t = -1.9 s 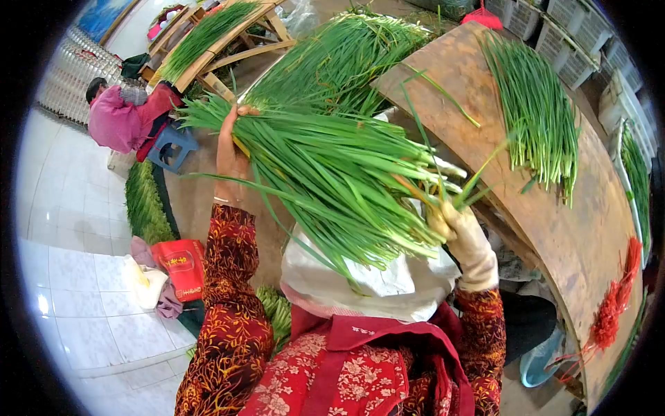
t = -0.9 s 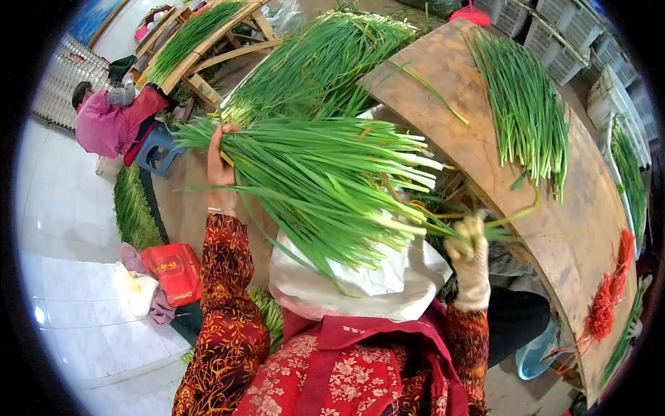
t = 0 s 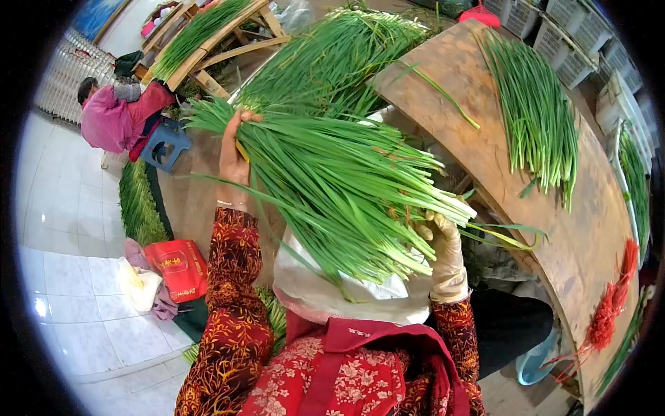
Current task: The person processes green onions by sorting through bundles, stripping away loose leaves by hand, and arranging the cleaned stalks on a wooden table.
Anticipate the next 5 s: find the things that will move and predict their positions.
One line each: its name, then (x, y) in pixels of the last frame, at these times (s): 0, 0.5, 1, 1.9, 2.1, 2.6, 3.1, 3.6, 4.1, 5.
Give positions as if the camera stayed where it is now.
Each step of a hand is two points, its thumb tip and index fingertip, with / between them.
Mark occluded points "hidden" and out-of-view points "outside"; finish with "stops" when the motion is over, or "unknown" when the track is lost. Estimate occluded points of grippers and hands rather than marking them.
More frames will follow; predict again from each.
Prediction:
bunch of green onions: (327, 182) (319, 175) (322, 164) outside outside (501, 19) outside outside hidden outside
loose yellowed onion leaves: (497, 233) (499, 243) (494, 218) hidden hidden hidden hidden hidden hidden hidden
left hand: (237, 113)/(240, 118) (224, 118)/(229, 126) (224, 83)/(231, 91) unknown
right hand: (443, 214)/(432, 214) (457, 223)/(442, 219) (429, 197)/(416, 198) (464, 148)/(444, 120) (523, 147)/(489, 110) (532, 214)/(502, 186) (463, 199)/(490, 143) (439, 224)/(440, 216) (453, 181)/(421, 147) (433, 234)/(432, 240)

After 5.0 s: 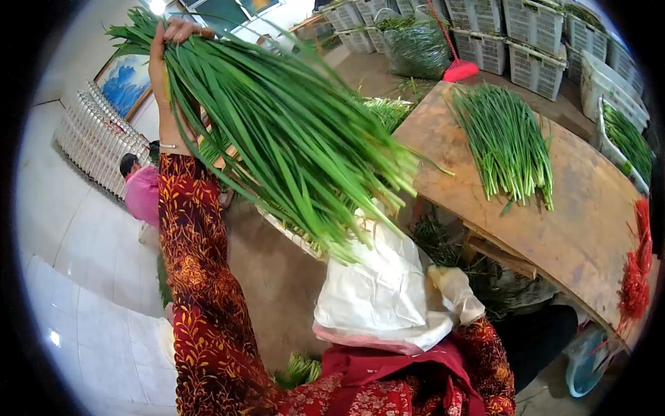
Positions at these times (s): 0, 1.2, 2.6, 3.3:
bunch of green onions: (283, 125) (295, 141) (486, 139) (495, 134)
left hand: (165, 26)/(164, 42) (156, 31)/(157, 40) (435, 69)/(421, 67) (473, 145)/(452, 133)
right hand: (435, 271)/(438, 278) (445, 301)/(448, 295) (460, 301)/(463, 298) (546, 156)/(555, 158)

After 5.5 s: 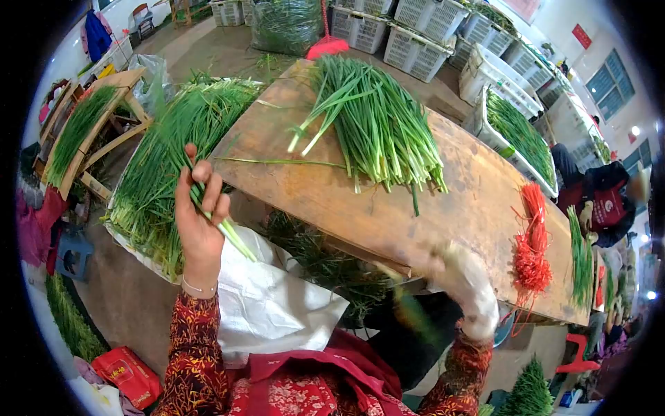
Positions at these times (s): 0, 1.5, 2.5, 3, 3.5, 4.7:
pile of cleaned green onions: (379, 123) (379, 123) (364, 107) (358, 111) stops
few green onion stalks: (203, 198) (330, 105) hidden hidden hidden hidden
left hand: (190, 172)/(203, 151) (328, 149)/(318, 133) (281, 136)/(283, 125) (314, 319)/(320, 306) (184, 260)/(162, 243) (183, 259)/(172, 230)
right hand: (426, 264)/(426, 251) (435, 213)/(426, 211) (362, 152)/(355, 124) (348, 163)/(340, 136) (316, 237)/(310, 210) (302, 231)/(292, 210)

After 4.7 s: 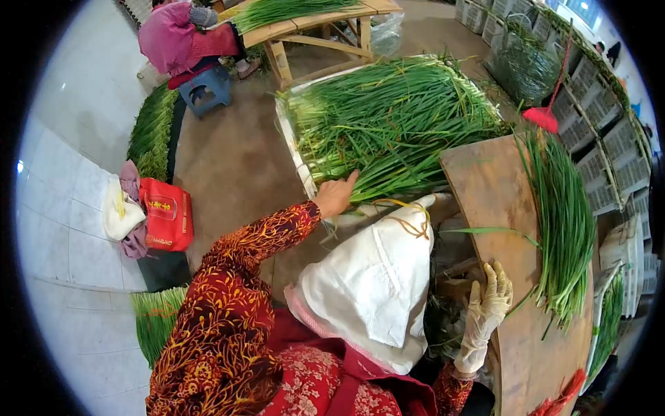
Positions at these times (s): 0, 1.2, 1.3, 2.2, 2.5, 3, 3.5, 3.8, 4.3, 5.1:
bunch of green onions with yellowed leaves: (416, 166) (406, 145) (404, 143) (402, 147) (392, 123) (409, 161) (402, 165) (422, 160) (404, 174) (472, 235)
left hand: (342, 200)/(355, 169) (347, 176)/(347, 139) (348, 174)/(346, 137) (352, 174)/(361, 153) (365, 146)/(365, 123) (374, 208)/(374, 154) (336, 152)/(334, 150) (349, 196)/(366, 167) (313, 194)/(328, 171) (417, 306)/(410, 266)
right hand: (480, 284)/(491, 266) (476, 271)/(484, 254) (457, 252)/(460, 235) (358, 201)/(355, 193) (365, 154)/(359, 151) (390, 180)/(367, 167) (395, 186)/(370, 181) (389, 189)/(365, 189) (374, 191)/(337, 193) (462, 304)/(433, 286)

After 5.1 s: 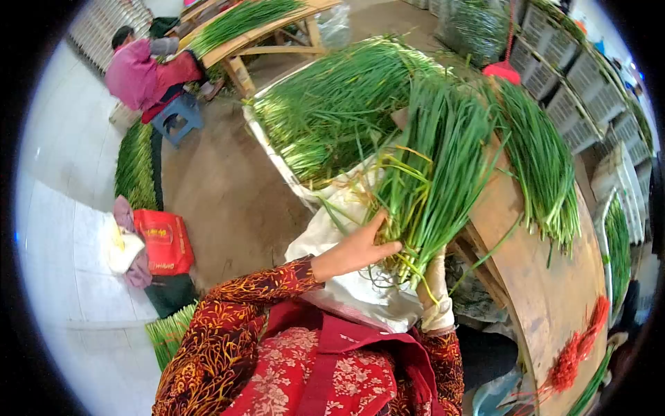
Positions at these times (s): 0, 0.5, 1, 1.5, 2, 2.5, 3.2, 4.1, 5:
bunch of green onions with yellowed leaves: (436, 172) (432, 173) (437, 159) (536, 84) (550, 87) (567, 74) (558, 78) (519, 70) (444, 70)
left hand: (400, 245)/(387, 214) (353, 177)/(350, 163) (417, 170)/(424, 156) (536, 134)/(501, 44) (549, 121)/(545, 68) (584, 82)/(570, 47) (576, 80)/(570, 64) (538, 31)/(530, 24) outside
right hand: (449, 241)/(417, 233) (456, 232)/(431, 220) (420, 200)/(433, 186) (509, 158)/(525, 122) (539, 115)/(551, 96) (560, 82)/(561, 75) (559, 85)/(562, 75) (547, 132)/(549, 117) (534, 227)/(483, 187)

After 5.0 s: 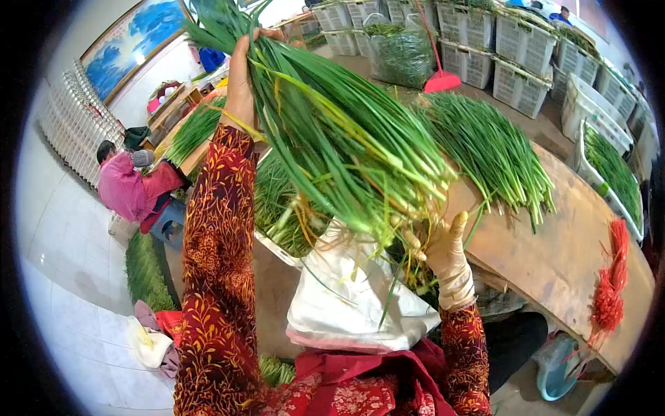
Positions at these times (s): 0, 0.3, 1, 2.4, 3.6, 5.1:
bunch of green onions with yellowed leaves: (332, 130) (347, 124) (359, 138) (369, 143) (318, 131) (357, 123)
left hand: (258, 31)/(274, 36) (271, 29)/(289, 23) (272, 38)/(293, 40) (278, 32)/(291, 29) (257, 36)/(267, 41) (284, 24)/(296, 28)
right hand: (468, 208)/(410, 199) (447, 184)/(429, 186) (476, 235)/(460, 243) (470, 209)/(446, 192) (398, 226)/(402, 223) (460, 260)/(455, 275)

